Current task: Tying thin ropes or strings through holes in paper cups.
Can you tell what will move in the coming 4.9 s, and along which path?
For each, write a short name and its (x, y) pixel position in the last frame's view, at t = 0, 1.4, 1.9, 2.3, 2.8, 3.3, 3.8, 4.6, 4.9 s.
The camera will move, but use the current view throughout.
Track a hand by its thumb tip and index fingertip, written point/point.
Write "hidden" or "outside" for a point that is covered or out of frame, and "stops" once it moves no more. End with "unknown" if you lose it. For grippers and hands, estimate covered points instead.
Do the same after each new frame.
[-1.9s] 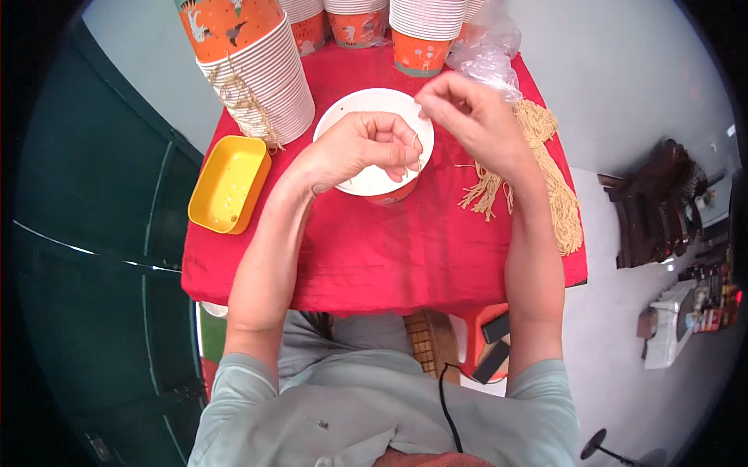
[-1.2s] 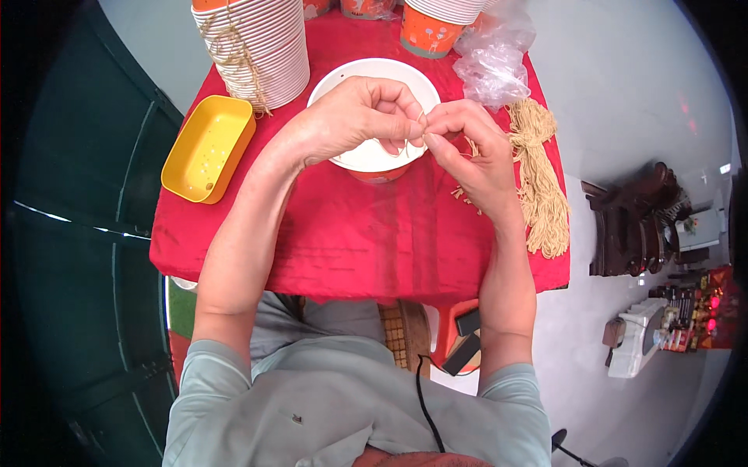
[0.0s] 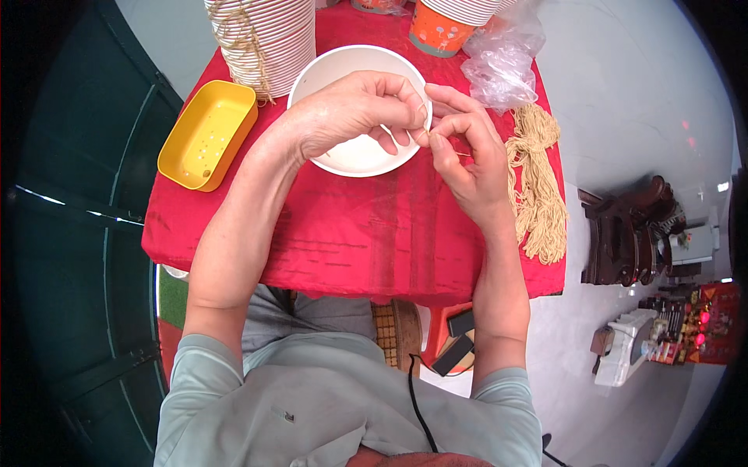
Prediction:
orange paper cup with white inside: (360, 112) (359, 111) (360, 109) (365, 94) (374, 98) (380, 93) (374, 106) (374, 105) (378, 100)
thin beige string: (425, 126) (423, 127) (414, 129) (431, 110) (427, 129) (279, 187) (294, 160) (322, 178) (320, 168)
left hand: (421, 114)/(420, 122) (419, 120)/(424, 110) (419, 121)/(428, 87) (417, 119)/(421, 90) (415, 124)/(422, 109) (403, 110)/(404, 104) (415, 119)/(418, 113) (416, 115)/(411, 107) (423, 116)/(416, 109)
right hand: (431, 138)/(437, 133) (430, 134)/(436, 128) (441, 131)/(430, 117) (439, 141)/(414, 95) (443, 82)/(429, 13) (327, 132)/(308, 88) (426, 132)/(430, 121) (428, 130)/(428, 126) (446, 110)/(424, 115)

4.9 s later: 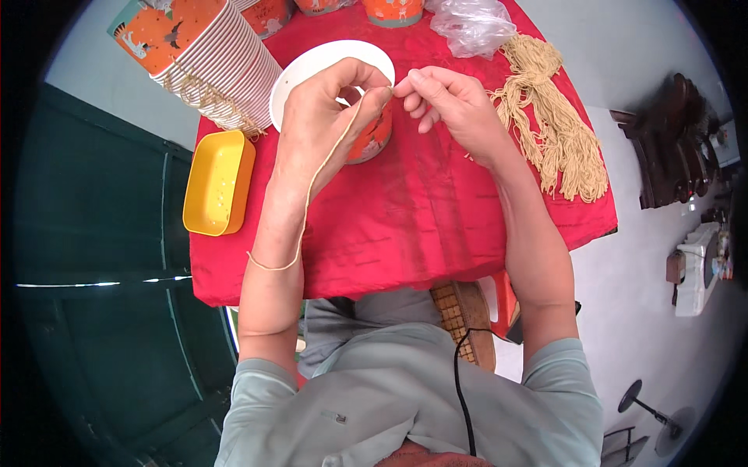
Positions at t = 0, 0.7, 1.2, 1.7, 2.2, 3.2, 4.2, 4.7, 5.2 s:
orange paper cup with white inside: (339, 98) (341, 97) (337, 98) (335, 98) (337, 99) (337, 99) (351, 94) (360, 90) (367, 94)
thin beige string: (313, 181) (312, 182) (324, 173) (328, 167) (340, 160) (348, 171) (314, 108) (308, 97) (342, 103)
left hand: (387, 94)/(381, 90) (385, 99)/(382, 95) (361, 77)/(361, 80) (358, 75)/(356, 85) (364, 76)/(363, 85) (374, 80)/(374, 90) (242, 47)/(287, 33) (264, 49)/(286, 54) (338, 98)/(330, 90)
right hand: (414, 77)/(397, 92) (403, 89)/(392, 99) (397, 100)/(389, 110) (402, 112)/(400, 123) (403, 110)/(401, 119) (409, 99)/(410, 96) (398, 108)/(405, 102) (394, 112)/(402, 109) (373, 122)/(382, 118)

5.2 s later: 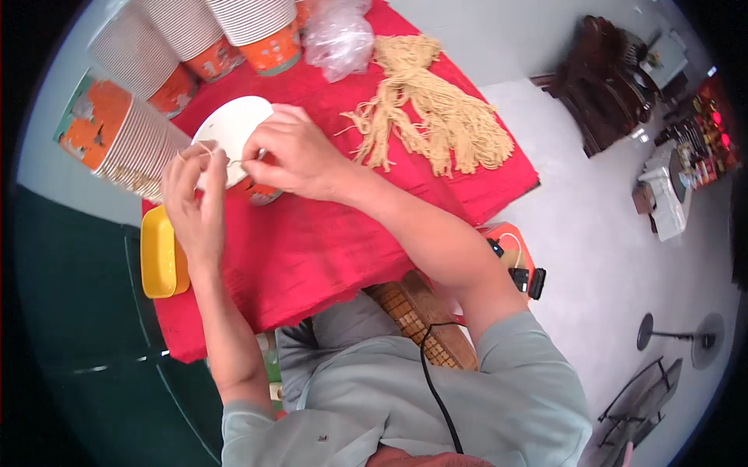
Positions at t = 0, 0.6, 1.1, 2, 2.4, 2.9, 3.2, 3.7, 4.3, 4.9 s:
orange paper cup with white inside: (238, 147) (226, 155) (220, 167) (218, 167) (220, 166) (219, 160) (223, 149) stops
thin beige string: (222, 161) (231, 164) (239, 174) (241, 170) (251, 163) (253, 157) (259, 153) (259, 151) (249, 154) (252, 154)
left hand: (218, 158)/(213, 153) (66, 213)/(72, 189) (250, 199)/(236, 184) (236, 172)/(242, 176) (249, 175)/(250, 172) (252, 164)/(251, 166) (257, 163)/(254, 164) (255, 164)/(251, 164) (246, 163)/(243, 166) (247, 165)/(246, 162)
right hand: (248, 169)/(256, 162) (231, 178)/(238, 171) (248, 171)/(252, 165) (258, 168)/(262, 163) (262, 172)/(266, 167) (258, 161)/(259, 153) (265, 151)/(268, 147) (264, 151)/(267, 131) (262, 159)/(252, 151) (261, 156)/(258, 149)

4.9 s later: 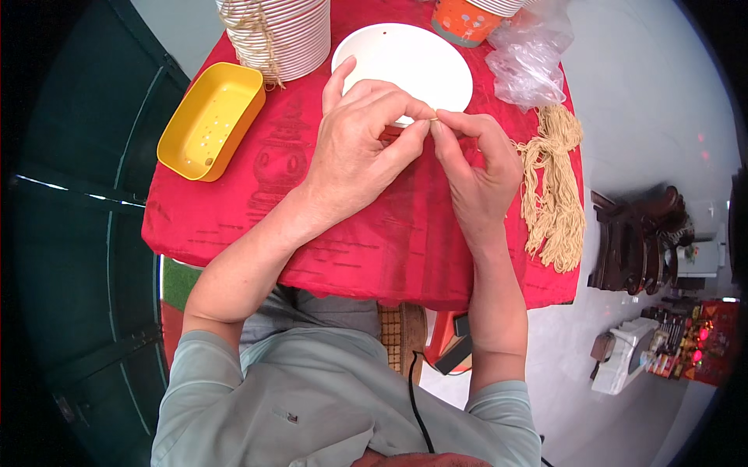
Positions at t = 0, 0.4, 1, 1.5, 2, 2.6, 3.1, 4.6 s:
orange paper cup with white inside: (402, 79) (405, 79) (403, 77) (402, 77) (403, 78) (410, 84) (407, 81) (427, 84)
thin beige string: (434, 118) (435, 120) (432, 122) (430, 123) (435, 120) (435, 119) (443, 114) (467, 140)
left hand: (423, 125)/(422, 120) (422, 127)/(418, 124) (421, 124)/(420, 122) (419, 122)/(418, 118) (420, 122)/(426, 116) (417, 121)/(416, 114) (426, 123)/(432, 116) (444, 146)/(445, 139)
right hand: (437, 127)/(444, 120) (438, 128)/(445, 125) (437, 129)/(437, 126) (432, 133)/(437, 127) (440, 127)/(438, 124) (445, 123)/(437, 118) (449, 123)/(439, 118) (481, 130)/(483, 110)

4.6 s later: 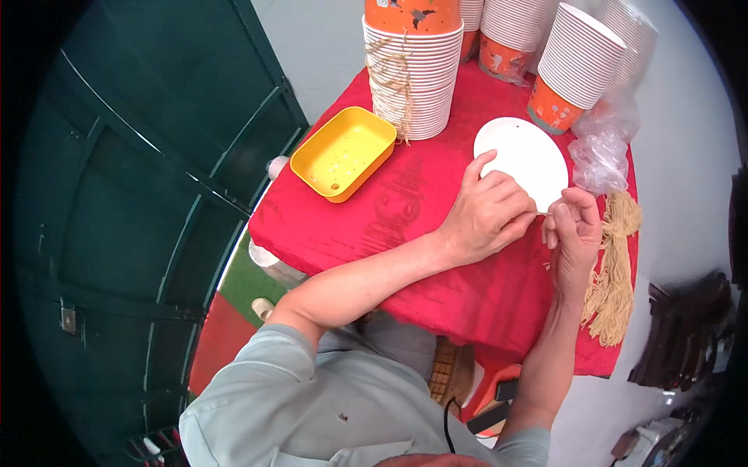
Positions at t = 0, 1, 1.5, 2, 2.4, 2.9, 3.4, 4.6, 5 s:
orange paper cup with white inside: (520, 166) (501, 154) (487, 162) (481, 173) (467, 176) (469, 180) (457, 172) (473, 176) (505, 181)
thin beige string: (543, 214) (554, 185) (538, 169) (525, 177) (508, 177) (492, 133) (485, 131) (511, 193) (555, 177)
left hand: (526, 216)/(528, 211) (479, 165)/(482, 162) (459, 151)/(469, 142) (446, 140)/(452, 136) (452, 144)/(450, 148) (475, 114)/(485, 114) (443, 101)/(455, 90) (517, 185)/(480, 171) (504, 197)/(505, 181)
right hand: (555, 207)/(558, 191) (618, 208)/(618, 190) (585, 182)/(586, 163) (535, 186)/(534, 183) (527, 189)/(527, 176) (520, 185)/(516, 189) (509, 193)/(507, 188) (518, 189)/(508, 184) (568, 184)/(557, 175)

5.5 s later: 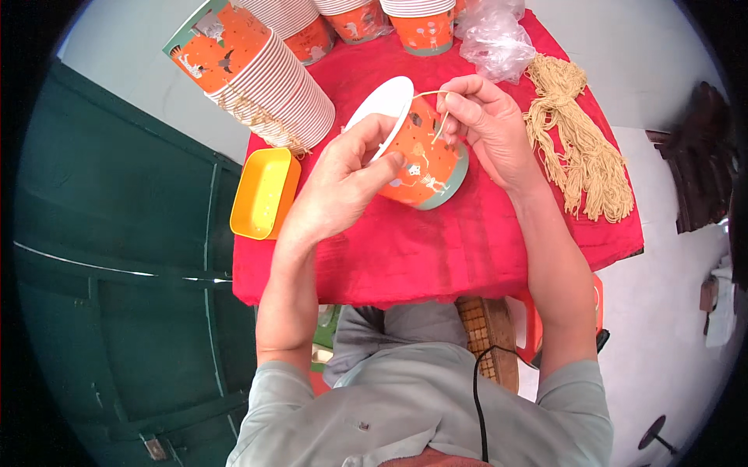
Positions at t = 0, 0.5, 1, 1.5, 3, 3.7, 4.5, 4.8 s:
orange paper cup with white inside: (407, 142) (392, 118) (384, 118) (380, 117) (379, 115) (392, 125) stops
thin beige string: (435, 93) (423, 112) (420, 118) (413, 107) (422, 128) (418, 113) (420, 103) (417, 102)
left hand: (405, 155)/(414, 126) (428, 166)/(421, 140) (426, 158)/(416, 145) (415, 148)/(409, 141) (422, 150)/(418, 138) (420, 143)/(416, 126) (426, 152)/(397, 101) (426, 150)/(394, 99)
right hand: (454, 95)/(441, 90) (435, 115)/(429, 105) (433, 121)/(429, 112) (440, 114)/(428, 106) (435, 137)/(438, 132) (434, 118)/(440, 114) (432, 123)/(442, 121) (430, 124)/(440, 121)

